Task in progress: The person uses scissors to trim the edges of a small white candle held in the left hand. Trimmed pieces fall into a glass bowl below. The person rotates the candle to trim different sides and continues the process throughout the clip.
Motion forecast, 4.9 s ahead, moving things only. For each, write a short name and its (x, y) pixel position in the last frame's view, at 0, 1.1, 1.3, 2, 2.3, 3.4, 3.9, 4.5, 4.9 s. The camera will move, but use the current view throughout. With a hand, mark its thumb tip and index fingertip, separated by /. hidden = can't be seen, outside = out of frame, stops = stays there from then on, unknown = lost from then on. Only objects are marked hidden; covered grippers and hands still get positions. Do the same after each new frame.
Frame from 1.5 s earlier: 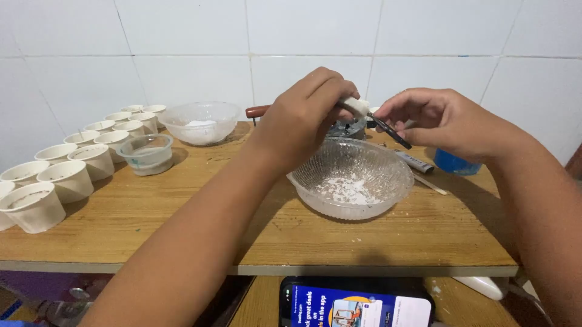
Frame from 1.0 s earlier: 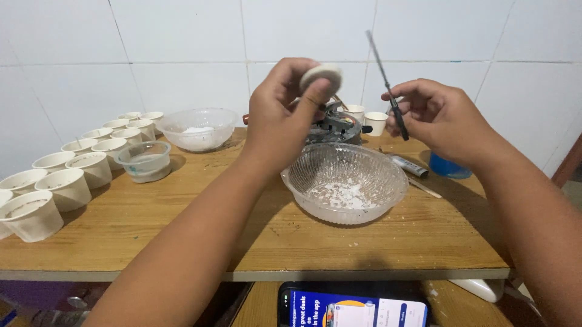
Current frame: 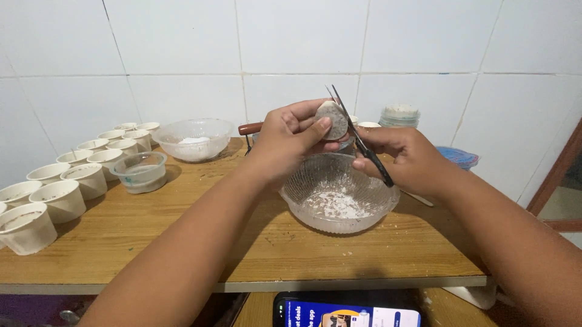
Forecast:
small round white candle: (331, 120) (333, 123) (332, 122) (326, 134) (334, 138) (353, 163) (340, 139) (334, 140) (336, 135)
black-handled scissors: (357, 139) (364, 140) (362, 139) (378, 137) (408, 157) (345, 119) (327, 117) (323, 117) (322, 116)
left hand: (331, 121)/(335, 105) (333, 121)/(338, 108) (334, 119)/(338, 105) (335, 136)/(330, 96) (330, 139)/(332, 134) (354, 169)/(358, 160) (343, 143)/(348, 136) (338, 144)/(342, 130) (341, 142)/(342, 128)
right hand: (354, 168)/(349, 138) (366, 168)/(355, 140) (356, 166)/(346, 134) (379, 165)/(366, 146) (417, 185)/(404, 169) (399, 77)/(389, 72) (388, 261)/(396, 175) (392, 287)/(356, 257) (381, 314)/(359, 246)

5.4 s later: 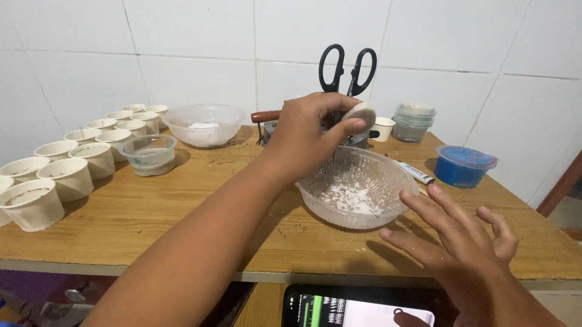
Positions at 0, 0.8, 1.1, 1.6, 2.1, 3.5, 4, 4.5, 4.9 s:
small round white candle: (359, 118) (364, 121) (365, 119) (385, 149) (382, 148) (360, 144) (362, 149) (371, 146) (370, 143)
black-handled scissors: (343, 101) (351, 102) (350, 101) (374, 125) (387, 132) (407, 136) (403, 137) (405, 137) (396, 139)
left hand: (362, 123)/(363, 113) (367, 125)/(368, 115) (369, 126)/(369, 114) (384, 158)/(392, 143) (386, 150)/(389, 146) (365, 145)/(376, 108) (371, 151)/(381, 116) (379, 155)/(386, 135) (378, 150)/(381, 134)
right hand: (391, 312)/(381, 235) (328, 313)/(327, 237) (347, 297)/(350, 206) (398, 124)/(396, 84) (396, 104)/(395, 98) (449, 78)/(436, 92) (438, 85)/(424, 99) (447, 92)/(435, 115) (421, 100)/(414, 105)

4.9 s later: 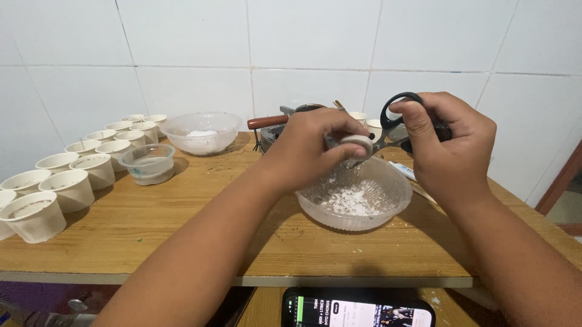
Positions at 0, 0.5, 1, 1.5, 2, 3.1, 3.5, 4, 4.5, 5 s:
small round white candle: (356, 146) (355, 148) (353, 146) (350, 143) (335, 126) (350, 156) (342, 128) (343, 126) (347, 127) (344, 119)
black-handled scissors: (381, 142) (389, 133) (390, 132) (381, 126) (358, 100) (376, 144) (395, 132) (411, 79) (427, 100) (421, 78)
left hand: (364, 152)/(366, 137) (359, 154)/(368, 109) (360, 148)/(367, 117) (353, 143)/(362, 139) (338, 122)/(344, 117) (350, 157)/(360, 150) (347, 128)/(353, 119) (346, 123)/(349, 115) (354, 130)/(354, 115) (349, 119)/(346, 110)
right hand: (402, 103)/(397, 108) (427, 79)/(411, 96) (437, 79)/(417, 95) (437, 91)/(431, 68) (313, 321)/(267, 218) (394, 124)/(398, 121) (428, 106)/(431, 108) (449, 94)/(445, 87) (421, 106)/(426, 114) (395, 123)/(396, 95)

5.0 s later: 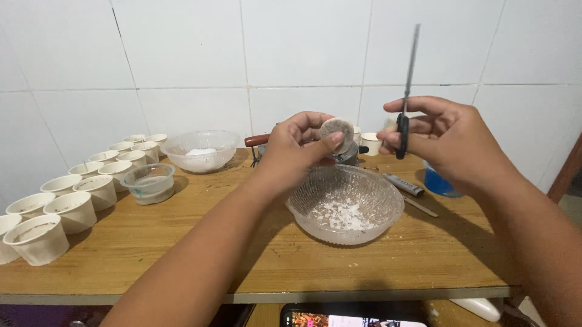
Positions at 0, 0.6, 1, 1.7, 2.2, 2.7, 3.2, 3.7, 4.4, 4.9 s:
small round white candle: (336, 135) (339, 128) (340, 131) (339, 131) (342, 130) (343, 132) (341, 129) (350, 121) (345, 129) (349, 142)
black-handled scissors: (406, 95) (370, 148) (370, 153) (370, 152) (373, 154) (373, 153) (384, 148) (385, 138) (382, 158) (379, 162)
left hand: (341, 136)/(337, 127) (340, 126)/(336, 117) (341, 129)/(337, 124) (341, 128)/(333, 128) (344, 128)/(337, 124) (346, 128)/(338, 128) (348, 126)/(338, 123) (356, 116)/(348, 104) (350, 130)/(337, 111) (353, 141)/(344, 124)
right hand: (384, 138)/(385, 111) (356, 184)/(361, 156) (358, 182)/(353, 154) (369, 179)/(366, 158) (368, 182)/(364, 152) (368, 179)/(365, 157) (374, 176)/(368, 151) (370, 169)/(363, 134) (365, 185)/(363, 151) (366, 194)/(361, 160)

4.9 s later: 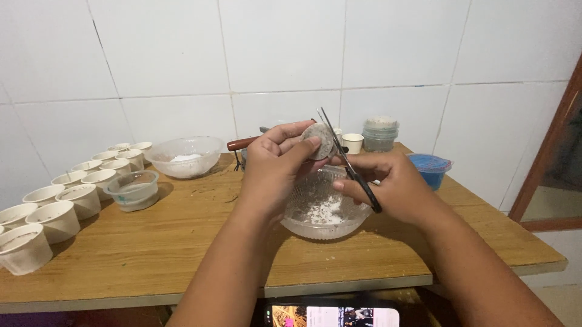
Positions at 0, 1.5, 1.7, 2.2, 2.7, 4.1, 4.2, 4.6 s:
left hand: (319, 141)/(313, 126) (317, 140)/(313, 136) stops

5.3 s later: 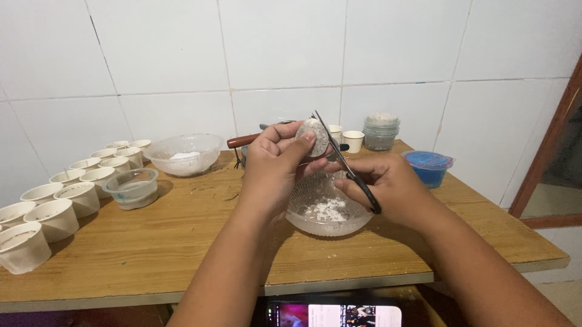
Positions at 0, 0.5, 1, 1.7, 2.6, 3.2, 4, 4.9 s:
left hand: (312, 137)/(307, 132) (308, 134)/(303, 130) (306, 133)/(301, 121) (311, 131)/(309, 120) (319, 135)/(315, 131) (312, 133)/(307, 130) (306, 132)/(302, 130) (313, 134)/(309, 124)

